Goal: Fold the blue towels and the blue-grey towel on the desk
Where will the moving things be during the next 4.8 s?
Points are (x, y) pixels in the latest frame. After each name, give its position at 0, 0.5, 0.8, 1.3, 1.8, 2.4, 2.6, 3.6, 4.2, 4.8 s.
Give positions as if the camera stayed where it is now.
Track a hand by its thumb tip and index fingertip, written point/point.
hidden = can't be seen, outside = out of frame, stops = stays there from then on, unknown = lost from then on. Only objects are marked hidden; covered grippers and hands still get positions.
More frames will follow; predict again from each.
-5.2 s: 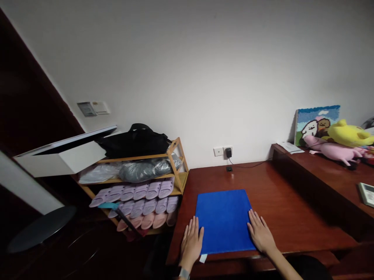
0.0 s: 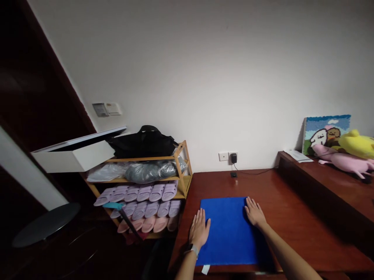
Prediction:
left hand: (209, 219)/(204, 210) (220, 213)/(217, 202) (245, 206)/(241, 199) (201, 213)/(199, 205) (243, 243)/(241, 225) (205, 239)/(201, 226) (200, 242)/(198, 228) (208, 252)/(202, 233) (245, 237)/(240, 221) (209, 225)/(202, 214)
right hand: (246, 207)/(247, 199) (245, 205)/(246, 198) (246, 207)/(246, 198) (246, 206)/(247, 198) (253, 229)/(252, 217) (254, 234)/(254, 221) (255, 236)/(256, 223) (257, 247)/(256, 233) (252, 229)/(252, 217) (252, 228)/(253, 217)

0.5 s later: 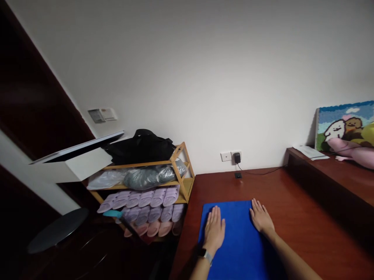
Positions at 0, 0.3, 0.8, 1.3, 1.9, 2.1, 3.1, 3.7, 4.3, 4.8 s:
left hand: (223, 219)/(220, 207) (251, 210)/(246, 202) (203, 219)/(201, 210) (250, 255)/(247, 234) (208, 248)/(203, 233) (202, 252)/(200, 236) (211, 263)/(204, 242) (252, 248)/(245, 228) (212, 232)/(205, 220) (214, 230)/(207, 219)
right hand: (250, 209)/(252, 200) (252, 211)/(252, 201) (252, 210)/(253, 201) (261, 236)/(260, 222) (262, 243)/(262, 227) (263, 246)/(264, 230) (265, 258)/(265, 240) (260, 237)/(259, 222) (259, 236)/(260, 222) (253, 221)/(254, 209)

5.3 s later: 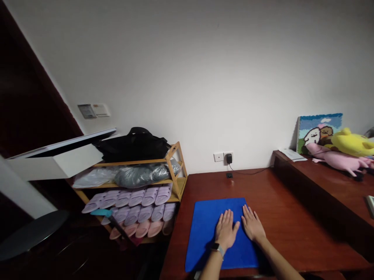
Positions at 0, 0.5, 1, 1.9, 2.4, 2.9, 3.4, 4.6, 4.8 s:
left hand: (236, 222)/(232, 211) (205, 220)/(198, 212) (211, 216)/(206, 207) (201, 212)/(196, 205) (235, 211)/(233, 202) (210, 209)/(206, 201) (213, 220)/(207, 211) (231, 227)/(228, 215) (204, 231)/(199, 219)
right hand: (243, 218)/(243, 207) (242, 212)/(243, 204) (240, 208)/(242, 200) (240, 208)/(241, 199) (240, 208)/(241, 200) (240, 208)/(241, 199) (240, 208)/(242, 200) (244, 225)/(245, 214) (243, 225)/(245, 213)

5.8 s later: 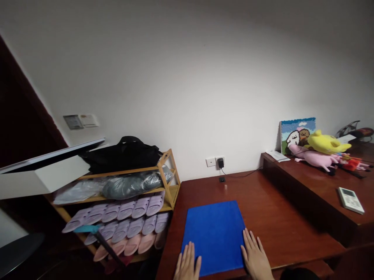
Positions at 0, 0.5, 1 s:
left hand: (195, 260)/(195, 244) (182, 265)/(182, 248) (183, 263)/(184, 245)
right hand: (241, 246)/(240, 232) (243, 250)/(241, 235) (244, 261)/(241, 244)

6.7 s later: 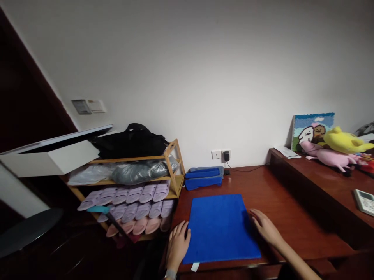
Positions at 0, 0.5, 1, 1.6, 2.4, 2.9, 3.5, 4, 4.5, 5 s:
left hand: (188, 229)/(189, 222) (187, 229)/(188, 223) (196, 218)/(199, 212) (221, 203)/(217, 196) (188, 214)/(189, 209) (234, 204)/(232, 197) (196, 205)/(193, 198) (233, 213)/(229, 203) (198, 216)/(195, 207) (209, 214)/(205, 204)
right hand: (255, 217)/(250, 212) (236, 205)/(238, 197) (236, 203)/(237, 196) (238, 203)/(238, 196) (238, 204)/(239, 197) (238, 205)/(238, 197) (238, 204)/(238, 196) (238, 204)/(239, 196) (239, 204)/(239, 196) (240, 217)/(242, 207)

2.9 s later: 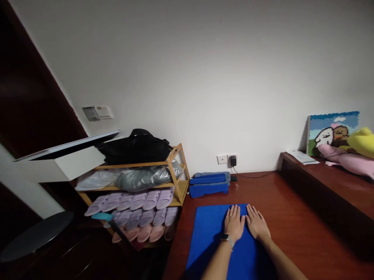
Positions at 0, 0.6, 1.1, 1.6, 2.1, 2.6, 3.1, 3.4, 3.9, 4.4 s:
left hand: (242, 216)/(240, 206) (201, 215)/(198, 206) (241, 226)/(237, 214) (203, 227)/(199, 217) (214, 226)/(210, 214) (212, 246)/(207, 230) (198, 246)/(196, 230) (240, 261)/(238, 238) (191, 252)/(189, 237) (189, 224)/(191, 216)
right hand: (246, 216)/(246, 207) (246, 215)/(247, 206) (247, 216)/(247, 206) (247, 215)/(248, 206) (249, 231)/(251, 219) (250, 232)/(252, 219) (252, 248)/(253, 232) (253, 256)/(252, 240) (253, 255)/(252, 238) (217, 257)/(220, 239)

